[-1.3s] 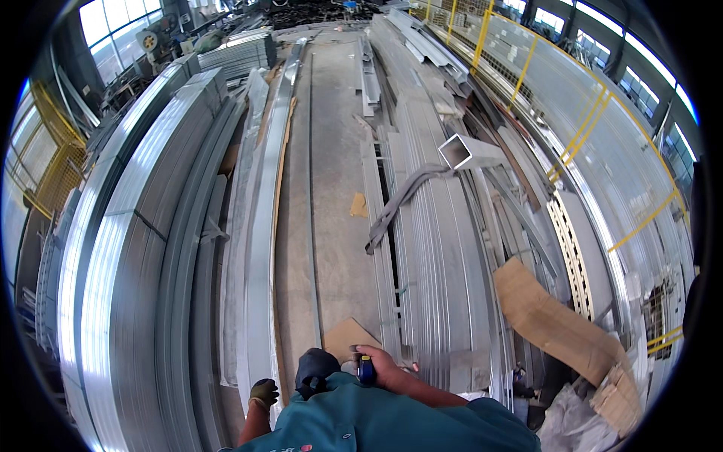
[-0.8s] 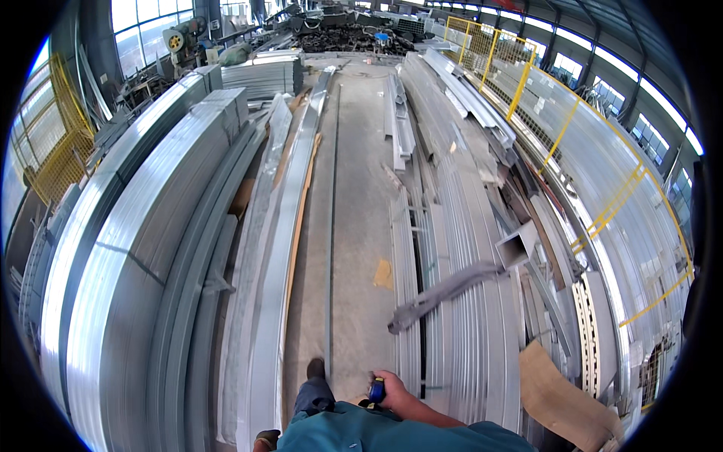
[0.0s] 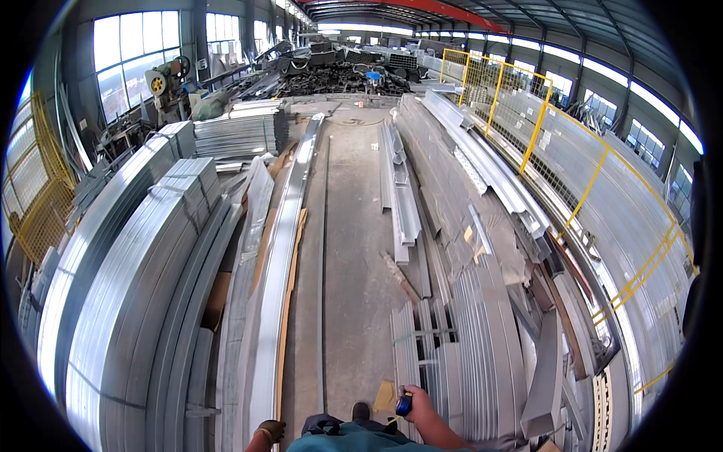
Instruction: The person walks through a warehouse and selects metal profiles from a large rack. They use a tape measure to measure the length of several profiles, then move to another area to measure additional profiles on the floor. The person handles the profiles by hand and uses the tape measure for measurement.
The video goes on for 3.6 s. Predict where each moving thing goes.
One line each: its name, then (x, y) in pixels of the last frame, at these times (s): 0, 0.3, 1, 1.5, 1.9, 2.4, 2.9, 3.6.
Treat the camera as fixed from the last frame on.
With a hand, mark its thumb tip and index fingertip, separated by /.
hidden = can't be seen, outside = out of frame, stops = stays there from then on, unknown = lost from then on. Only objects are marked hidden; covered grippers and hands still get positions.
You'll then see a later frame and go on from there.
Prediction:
blue and yellow tape measure: (403, 405) (399, 333) (383, 258) (373, 250) (369, 233) (356, 240) (314, 166) (308, 74)
long thin metal profile: (322, 271) (322, 271) (322, 271) (322, 271) (321, 234) (333, 199) (308, 139) (297, 68)
left hand: (284, 423)/(285, 428) (292, 393)/(293, 399) (306, 276)/(302, 282) (322, 269)/(312, 279) (325, 273)/(317, 277) (331, 250)/(326, 258) (313, 213)/(304, 220) (296, 99)/(287, 94)
right hand: (405, 387)/(401, 390) (396, 316)/(395, 318) (372, 250)/(376, 255) (363, 251)/(364, 257) (364, 237)/(365, 238) (346, 239)/(347, 247) (300, 166)/(296, 168) (303, 61)/(298, 63)

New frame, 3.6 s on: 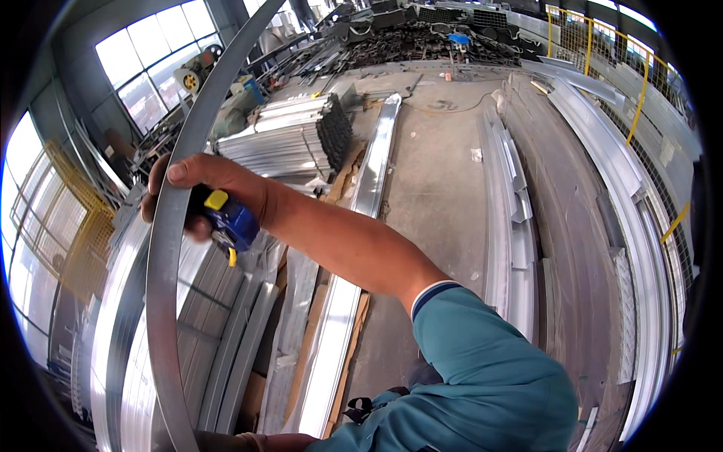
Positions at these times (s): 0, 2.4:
blue and yellow tape measure: (232, 221) (473, 124)
long thin metal profile: (169, 215) (418, 10)
left hand: outside (421, 17)/(417, 12)
right hand: (173, 166)/(158, 192) (477, 121)/(475, 123)

